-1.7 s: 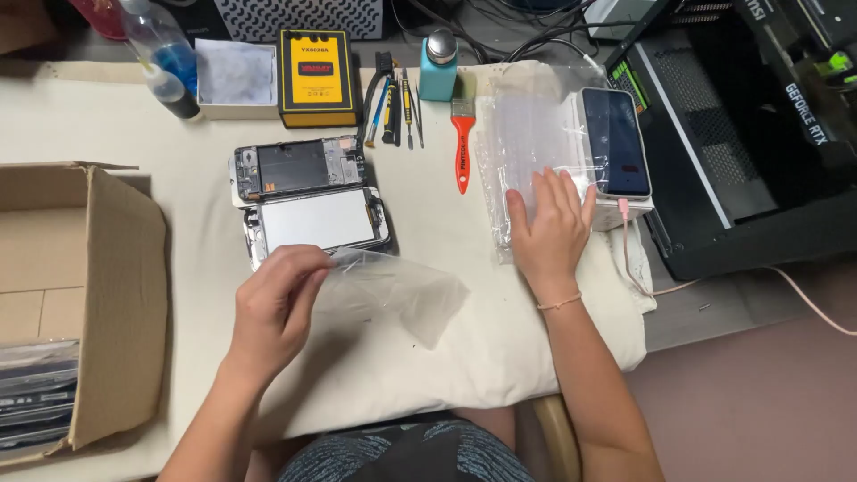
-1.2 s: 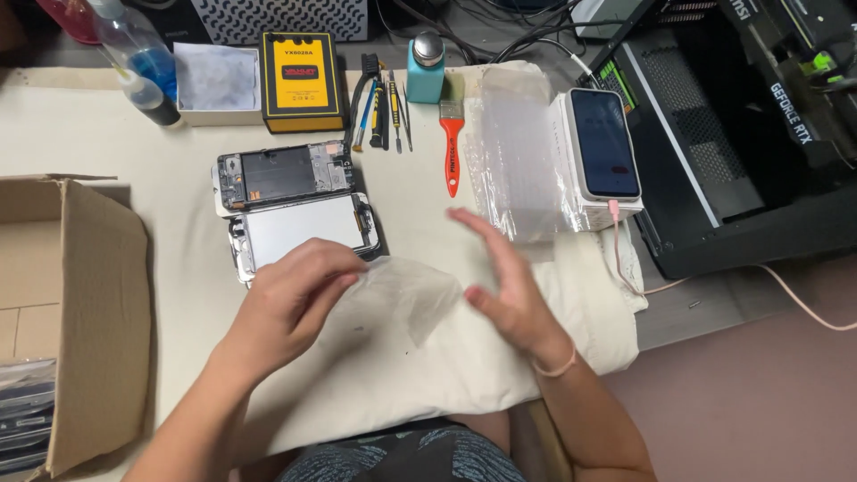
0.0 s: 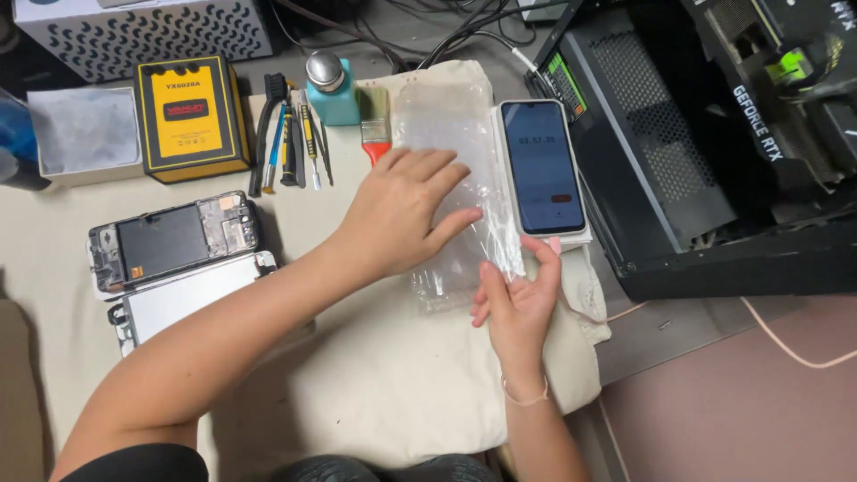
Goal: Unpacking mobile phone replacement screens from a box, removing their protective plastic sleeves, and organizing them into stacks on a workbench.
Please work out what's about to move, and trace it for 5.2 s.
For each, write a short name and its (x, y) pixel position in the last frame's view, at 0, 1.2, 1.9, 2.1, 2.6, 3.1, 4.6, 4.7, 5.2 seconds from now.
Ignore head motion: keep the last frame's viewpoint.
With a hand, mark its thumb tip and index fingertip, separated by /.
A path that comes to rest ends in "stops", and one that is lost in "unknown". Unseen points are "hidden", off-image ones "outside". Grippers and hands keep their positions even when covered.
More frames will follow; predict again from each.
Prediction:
clear plastic sleeve: (453, 201) (421, 223) stops
clear plastic sleeve: hidden outside outside outside outside hidden (248, 443) (258, 445) (289, 355)
phone frame with gray metal plate: hidden hidden hidden outside outside hidden (250, 442) (261, 444) (291, 357)
left hand: (478, 216)/(463, 174) outside outside outside outside unknown
right hand: (485, 264)/(517, 243) outside outside/(186, 478) outside/(188, 476) (189, 470)/(188, 466) (105, 464)/(66, 425) (254, 459)/(226, 454) (259, 463)/(240, 445) (367, 338)/(368, 322)

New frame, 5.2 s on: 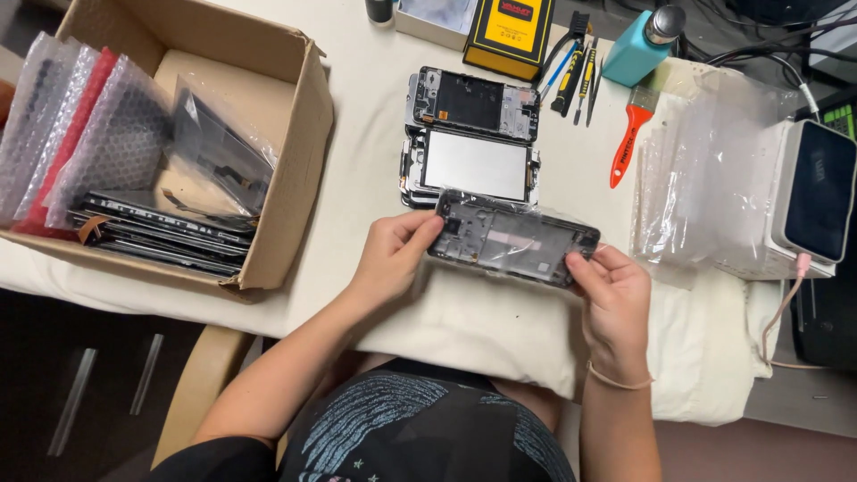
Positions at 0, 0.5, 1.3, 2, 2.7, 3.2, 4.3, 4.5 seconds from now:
clear plastic sleeve: (513, 237) (518, 245) (481, 255) (481, 256) (479, 266) (484, 273) (495, 256) (492, 261)
phone frame with gray metal plate: (513, 240) (519, 246) (482, 254) (480, 255) (482, 266) (486, 274) (465, 250) (464, 256)
left hand: (437, 222)/(452, 220) (409, 204)/(413, 222) (403, 197)/(407, 214) (405, 203)/(413, 214) (424, 228)/(414, 228) (397, 228)/(383, 236) (410, 231)/(408, 244) (406, 230)/(406, 246)
right hand: (575, 257)/(578, 246) (574, 269)/(576, 264) (540, 277)/(550, 264) (544, 280)/(551, 255) (539, 290)/(545, 276) (547, 280)/(549, 266) (609, 255)/(583, 265) (600, 283)/(566, 272)

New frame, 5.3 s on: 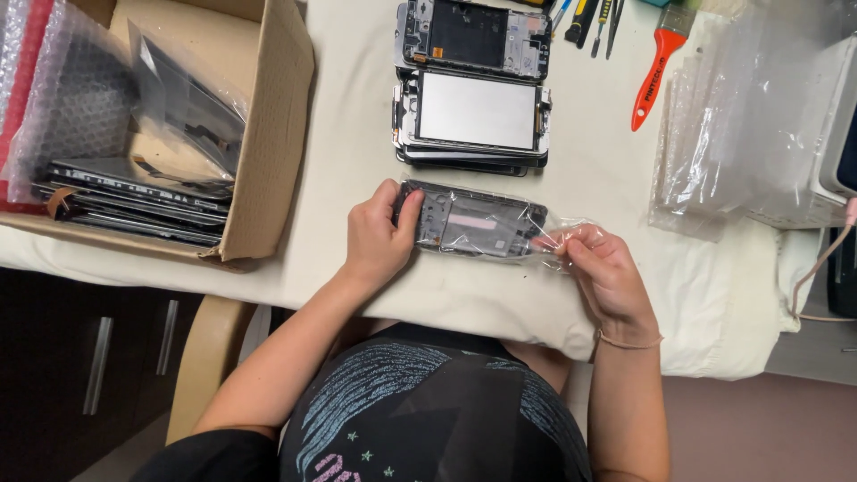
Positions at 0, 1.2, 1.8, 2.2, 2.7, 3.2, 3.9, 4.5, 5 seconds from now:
clear plastic sleeve: (490, 226) (491, 226) (449, 237) (457, 245) stops
phone frame with gray metal plate: (471, 224) (479, 230) (648, 209) (500, 104) (470, 82) (428, 77) stops
phone screen with white labels and black patch: hidden hidden (638, 169) (459, 73) (364, 0) (416, 17) outside outside outside
left hand: (415, 195)/(402, 215) (408, 202)/(411, 221) (378, 227)/(339, 208) (390, 91)/(420, 80) (270, 10)/(321, 14) (333, 35)/(355, 32) (463, 84)/(464, 40) (456, 82)/(463, 36) (463, 100)/(466, 40)
right hand: (571, 239)/(561, 248) (531, 241)/(550, 215) (726, 227)/(737, 221) (605, 96)/(599, 86) (562, 95)/(558, 100) (528, 91)/(570, 54) (523, 54)/(511, 59) (512, 64)/(506, 63) (517, 57)/(504, 63)

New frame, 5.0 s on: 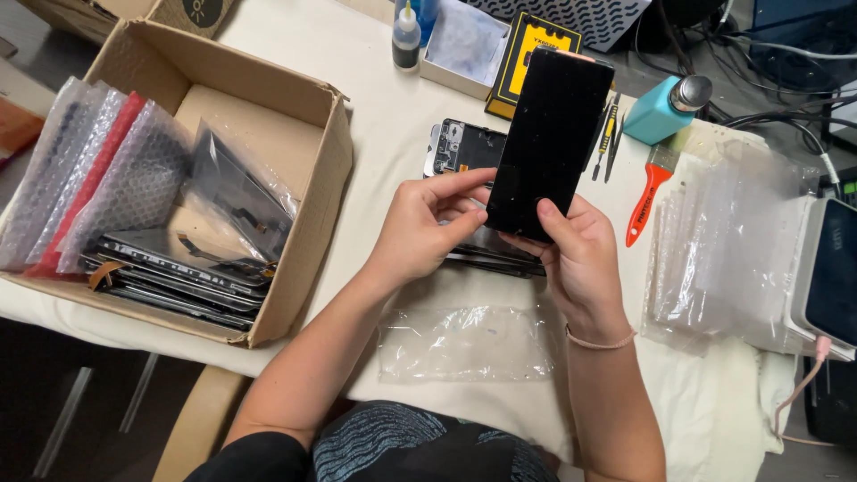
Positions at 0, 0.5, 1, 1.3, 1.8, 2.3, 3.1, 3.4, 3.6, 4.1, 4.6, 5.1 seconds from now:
clear plastic sleeve: (466, 344) (466, 344) (466, 344) (466, 344) (466, 344) (466, 344) (469, 332) (560, 322) (742, 255) (750, 230) (714, 241) (714, 241)
phone screen with white labels and black patch: (550, 145) (546, 153) (561, 138) (558, 142) (504, 148) (494, 158) stops
silver-backed phone screen with orange connector: (240, 191) (240, 191) (240, 191) (240, 191) (240, 191) (240, 191) (240, 191) (240, 191) (240, 191) (240, 191) (240, 191) (268, 216)
clear plastic sleeve: (242, 186) (242, 186) (242, 186) (242, 186) (242, 186) (242, 186) (242, 186) (242, 186) (242, 186) (242, 186) (242, 186) (270, 210)
left hand: (487, 218)/(494, 172) (481, 218)/(490, 173) (472, 223)/(492, 166) (472, 226)/(486, 169) (452, 158)/(449, 125) (451, 167)/(422, 133) (378, 297)/(373, 313) (336, 266)/(330, 282) (361, 292)/(359, 299) (335, 326)/(340, 333) (253, 300)/(251, 308) (243, 199)/(249, 155)
right hand: (538, 195)/(526, 196) (547, 198)/(528, 196) (534, 225)/(525, 193) (529, 230)/(519, 194) (559, 190)/(539, 155) (555, 207)/(535, 170) (565, 326)/(564, 332) (726, 366)/(744, 364) (839, 362)/(854, 358) (799, 326)/(826, 316) (762, 354)/(823, 371) (649, 310)/(678, 281)

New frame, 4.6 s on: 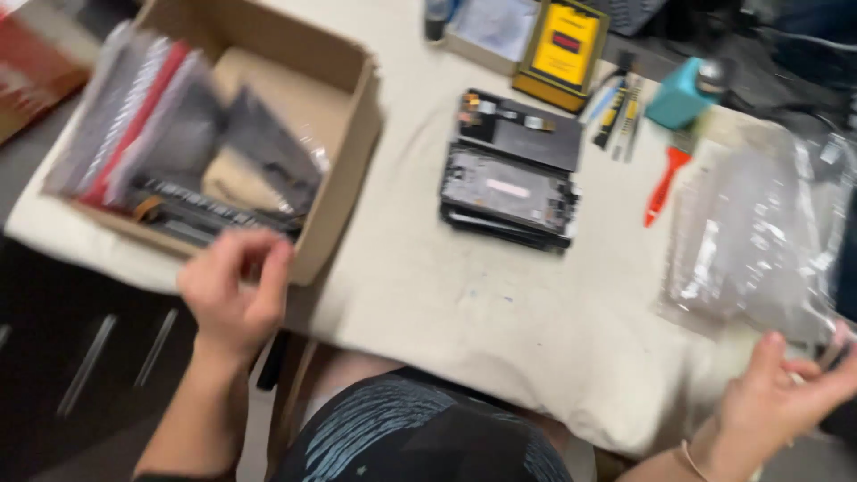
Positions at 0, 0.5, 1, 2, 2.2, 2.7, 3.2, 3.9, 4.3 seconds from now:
silver-backed phone screen with orange connector: (270, 150) (296, 176) (244, 206) (215, 94) (228, 59) (515, 297) (514, 297) (520, 300) (584, 278)
clear plastic sleeve: (273, 145) (298, 170) (241, 203) (202, 125) (218, 108) (515, 266) (506, 289) (513, 307) (501, 265)
left hand: (285, 245)/(282, 253) (273, 158)/(282, 115) (188, 162)/(224, 175) (202, 44)/(208, 89) outside (474, 262)/(466, 235) (491, 300)/(464, 219) (491, 301)/(506, 294) (453, 251)/(445, 250)
right hand: (773, 337)/(835, 353) (663, 288)/(694, 260) (639, 284)/(644, 260) (589, 286)/(590, 261) (562, 251)/(597, 230) (532, 302)/(525, 295) (520, 299)/(513, 288) (546, 308)/(540, 296) (638, 293)/(649, 291)

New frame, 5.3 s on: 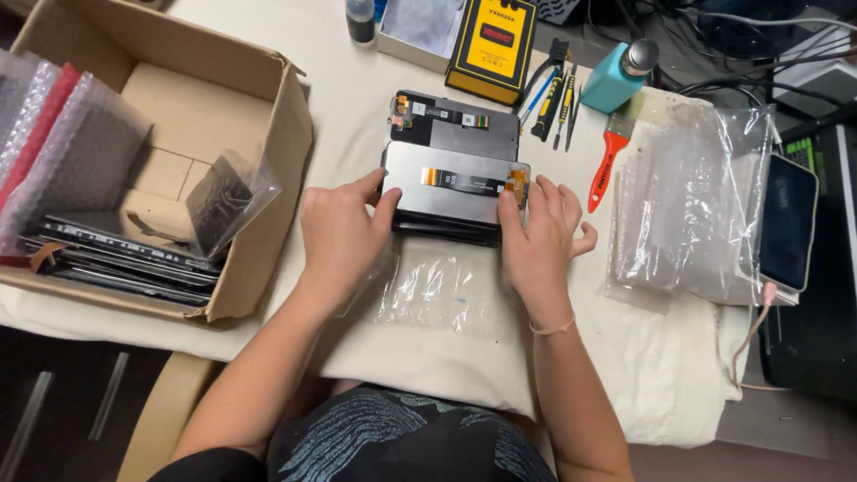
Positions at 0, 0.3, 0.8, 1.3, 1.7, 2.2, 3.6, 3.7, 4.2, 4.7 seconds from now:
clear plastic sleeve: (428, 288) (428, 288) (425, 293) (681, 235) (736, 192) (715, 203) (676, 198) (677, 198) (706, 206) (703, 208)
left hand: (395, 193)/(384, 172) (384, 197)/(356, 180) (341, 251)/(346, 261) (335, 249)/(336, 239) (342, 249)/(346, 244) (348, 252)/(354, 247) (662, 229)/(642, 196) (664, 232)/(641, 194) (678, 229)/(645, 189) (621, 293)/(611, 229)
right hand: (508, 190)/(520, 195) (505, 203)/(536, 193) (527, 284)/(534, 289) (763, 287)/(762, 272) (753, 295)/(775, 277) (730, 298)/(772, 287) (670, 175)/(689, 162) (675, 176)/(691, 162) (851, 211)/(834, 174) (798, 259)/(788, 219)

